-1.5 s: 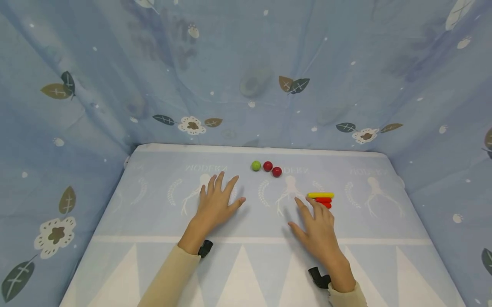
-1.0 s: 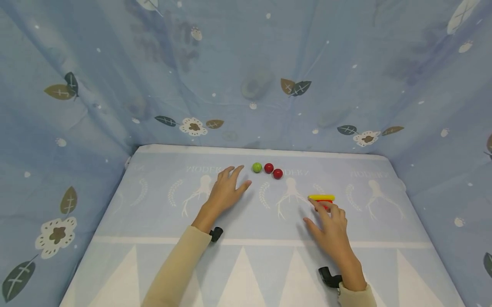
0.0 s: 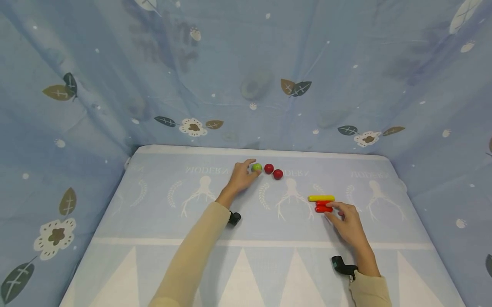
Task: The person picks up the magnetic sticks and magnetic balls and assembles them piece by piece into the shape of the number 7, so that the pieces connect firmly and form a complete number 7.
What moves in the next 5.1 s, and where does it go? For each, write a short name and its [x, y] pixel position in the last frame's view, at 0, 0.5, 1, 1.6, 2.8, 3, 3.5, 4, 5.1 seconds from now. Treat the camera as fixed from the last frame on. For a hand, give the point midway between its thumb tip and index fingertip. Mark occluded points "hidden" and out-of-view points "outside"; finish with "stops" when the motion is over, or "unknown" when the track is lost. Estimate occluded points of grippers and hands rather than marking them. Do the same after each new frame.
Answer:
green magnetic ball: [257, 168] [257, 169] [257, 168] [251, 173] [216, 194] [214, 197] stops
short red magnetic stick: [324, 209] [324, 210] [324, 210] [319, 211] [264, 199] [258, 197] [244, 195] [232, 196] [228, 198]
left hand: [256, 165] [256, 166] [256, 167] [251, 171] [216, 194] [214, 196] stops
right hand: [325, 211] [325, 212] [325, 212] [320, 213] [264, 200] [258, 198] [243, 196] [232, 196] [230, 196]

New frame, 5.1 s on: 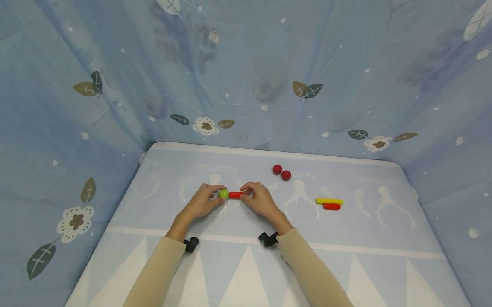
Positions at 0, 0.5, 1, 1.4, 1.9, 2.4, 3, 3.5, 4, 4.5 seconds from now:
red magnetic ball: [286, 175] [286, 175] [286, 175] [286, 175] [286, 175] [287, 175] [287, 175] [278, 178] [262, 189] [252, 195]
right hand: [239, 194] [255, 191] [269, 192] [280, 189] [289, 177] [286, 175] [286, 175] [276, 180] [259, 189] [249, 196]

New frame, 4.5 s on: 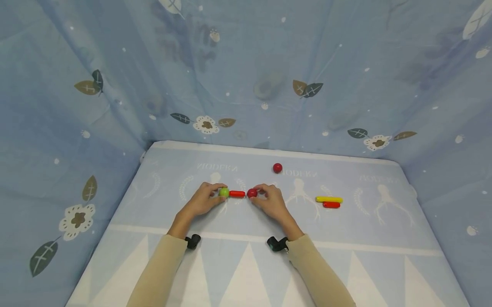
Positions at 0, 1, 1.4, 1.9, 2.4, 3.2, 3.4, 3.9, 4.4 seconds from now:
right hand: [250, 195] [247, 196] [252, 195] [273, 199] [298, 205] [331, 207] [334, 206] [333, 209] [332, 210]

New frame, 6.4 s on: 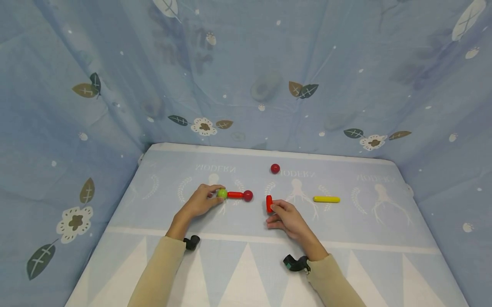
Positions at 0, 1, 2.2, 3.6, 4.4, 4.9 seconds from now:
short red magnetic stick: [269, 204] [244, 209] [233, 222] [229, 233] stops
right hand: [267, 206] [242, 212] [232, 226] [228, 228] [255, 219] [290, 212]

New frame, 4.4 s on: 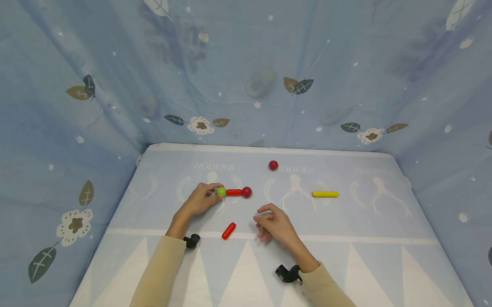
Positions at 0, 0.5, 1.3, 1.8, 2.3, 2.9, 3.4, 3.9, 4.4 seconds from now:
long yellow magnetic stick: [325, 194] [325, 194] [325, 194] [325, 194] [324, 194] [322, 194] [315, 192] [306, 194] [289, 199]
right hand: [253, 216] [289, 208] [320, 196] [323, 192] [319, 194] [316, 196] [311, 190] [304, 189] [288, 195]

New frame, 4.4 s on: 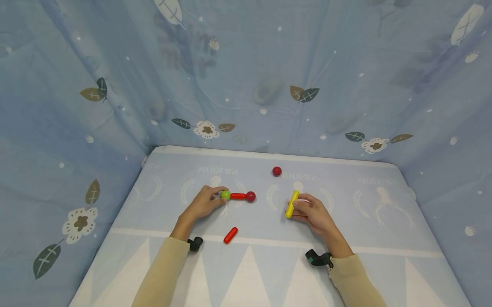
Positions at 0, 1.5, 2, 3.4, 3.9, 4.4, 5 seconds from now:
long yellow magnetic stick: [293, 205] [246, 212] stops
left hand: [225, 196] [225, 196] [225, 196] [222, 204] [229, 229] [231, 236] [232, 235]
right hand: [292, 201] [244, 209] stops

